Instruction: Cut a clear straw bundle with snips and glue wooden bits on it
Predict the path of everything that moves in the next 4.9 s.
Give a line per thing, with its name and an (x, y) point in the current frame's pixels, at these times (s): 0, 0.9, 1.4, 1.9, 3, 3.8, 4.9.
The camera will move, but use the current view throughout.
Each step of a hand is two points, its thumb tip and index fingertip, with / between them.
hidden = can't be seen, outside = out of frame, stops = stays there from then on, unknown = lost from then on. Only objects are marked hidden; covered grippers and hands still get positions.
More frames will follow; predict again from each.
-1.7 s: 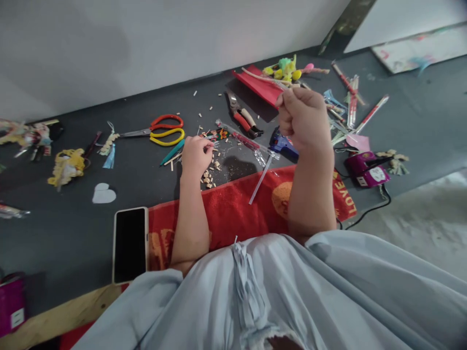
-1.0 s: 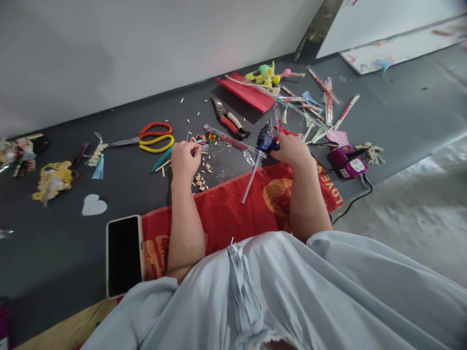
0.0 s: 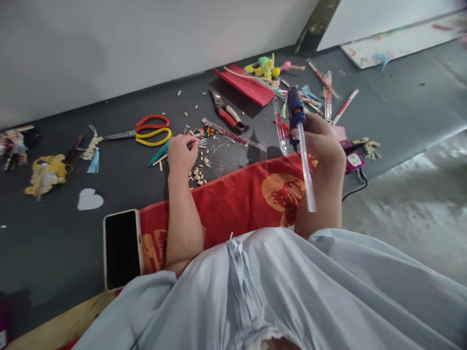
blue hot glue gun: (296, 112) (226, 114) (265, 95) (311, 73) (308, 74) (239, 107) (248, 96)
left hand: (196, 142)/(199, 144) (209, 139)/(210, 140) (213, 145)/(213, 145) (202, 135)/(200, 137) (231, 134)/(230, 131) (190, 145)/(191, 144) (213, 141)/(215, 140)
right hand: (290, 135)/(293, 124) (220, 132)/(222, 128) unknown

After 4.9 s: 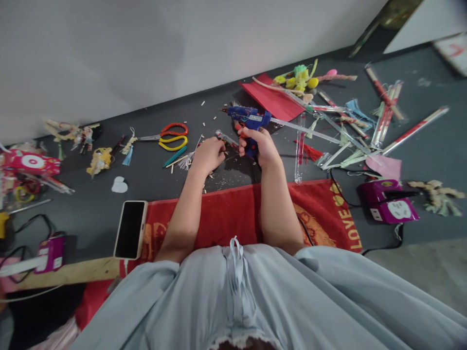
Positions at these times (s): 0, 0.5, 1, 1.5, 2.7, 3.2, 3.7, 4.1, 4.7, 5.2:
blue hot glue gun: (252, 120) (252, 120) (250, 121) (242, 126) (228, 140) stops
small wooden craft piece with thin stem: hidden hidden (209, 146) (206, 143) (182, 141) (186, 142) (187, 143) (189, 143) (193, 141) (194, 142)
left hand: (222, 153)/(225, 152) (227, 155)/(225, 154) (212, 148)/(212, 146) (206, 146)/(204, 144) (182, 141)/(180, 139) (183, 140)/(184, 141) (184, 141)/(183, 141) (187, 141)/(185, 141) (193, 143)/(192, 141) (194, 145)/(193, 141)
right hand: (243, 128)/(240, 134) (242, 128)/(240, 133) (238, 130)/(239, 133) (230, 139)/(233, 139) (223, 153)/(223, 155) (229, 160)/(223, 155) (224, 159)/(222, 155) (225, 158)/(224, 156) stops

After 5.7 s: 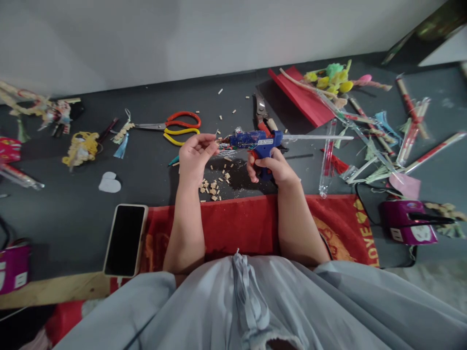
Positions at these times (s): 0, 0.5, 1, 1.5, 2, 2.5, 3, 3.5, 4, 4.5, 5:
blue hot glue gun: (260, 142) (263, 141) (260, 142) (262, 142) (262, 143) (293, 135) (301, 162) (294, 167) stops
small wooden craft piece with thin stem: (217, 139) (218, 139) (217, 139) (218, 139) (214, 138) (204, 133) (201, 132) (199, 132) (198, 132) (204, 134) (207, 135)
left hand: (220, 144)/(214, 137) (220, 144)/(214, 137) (219, 144)/(214, 137) (219, 143)/(213, 137) (216, 141)/(210, 136) (204, 133)/(197, 130) (201, 131)/(195, 128) (201, 133)/(195, 131) (198, 134)/(194, 132) (204, 134)/(199, 130) (207, 139)/(203, 133)
right hand: (254, 164)/(253, 162) (256, 164)/(253, 161) (254, 165)/(253, 162) (256, 164)/(255, 161) (256, 166)/(254, 163) (281, 154)/(283, 152) (311, 179)/(318, 164) (257, 138)/(255, 137) (221, 132)/(222, 132) (205, 136)/(212, 139) (207, 135)/(212, 138)

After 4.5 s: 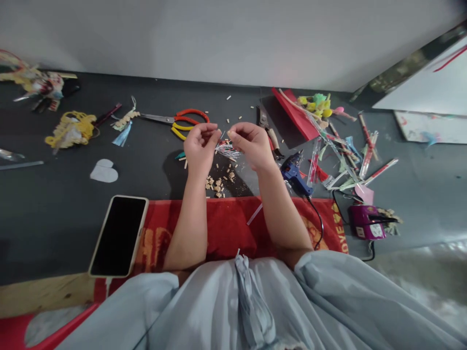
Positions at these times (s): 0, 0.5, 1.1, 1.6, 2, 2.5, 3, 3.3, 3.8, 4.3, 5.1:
small wooden craft piece with thin stem: (220, 131) (226, 132) (227, 134) (228, 135) (228, 135) (229, 134) (229, 137) (229, 136) (225, 135) (225, 133) (229, 134)
left hand: (222, 131)/(215, 127) (227, 135)/(222, 129) (232, 137)/(224, 131) (233, 137)/(225, 131) (234, 138)/(225, 131) (234, 137)/(225, 129) (231, 137)/(221, 129) (231, 138)/(220, 129) (227, 134)/(215, 128) stops
right hand: (228, 132)/(229, 137) (228, 132)/(229, 135) (229, 134)/(230, 137) (231, 136)/(231, 139) (232, 136)/(232, 140) (231, 136)/(232, 139) (232, 135)/(233, 140) (233, 135)/(234, 140) (233, 137)/(232, 142) (236, 137)/(235, 144) (243, 129)/(247, 144)

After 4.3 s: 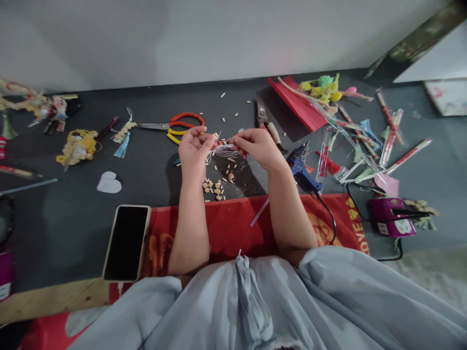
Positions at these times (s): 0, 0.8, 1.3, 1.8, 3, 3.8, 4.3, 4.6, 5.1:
small wooden craft piece with thin stem: (216, 136) (220, 136) (221, 137) (217, 136) (223, 139) stops
left hand: (217, 134)/(204, 131) (220, 135)/(208, 130) (222, 138)/(210, 131) (218, 135)/(207, 131) (225, 141)/(219, 135) (226, 142)/(223, 145) stops
right hand: (229, 138)/(230, 145) (235, 129)/(242, 144) (223, 145)/(223, 143) (245, 123)/(245, 133) (227, 142)/(227, 143) stops

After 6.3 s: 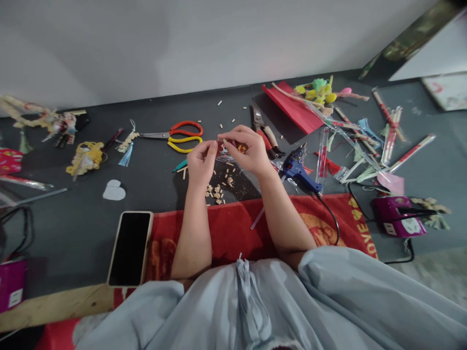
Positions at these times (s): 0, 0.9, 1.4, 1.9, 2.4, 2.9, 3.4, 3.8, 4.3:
blue hot glue gun: (295, 167) (295, 167) (295, 167) (295, 167) (295, 167) (295, 167) (294, 165) (308, 158) (306, 137)
small wooden craft piece with thin stem: (218, 142) (220, 142) (220, 143) (217, 143) (213, 145) (203, 139) stops
left hand: (216, 142)/(221, 145) (221, 145)/(223, 147) (223, 145)/(224, 148) (221, 145)/(220, 147) (207, 137)/(208, 142) (200, 133)/(202, 139) stops
right hand: (225, 143)/(217, 140) (224, 144)/(217, 146) (225, 145)/(219, 149) (221, 147)/(212, 144) (228, 147)/(235, 159) (289, 162)/(290, 152) (296, 178)/(304, 169) (307, 169)/(309, 162) (301, 154)/(284, 151)

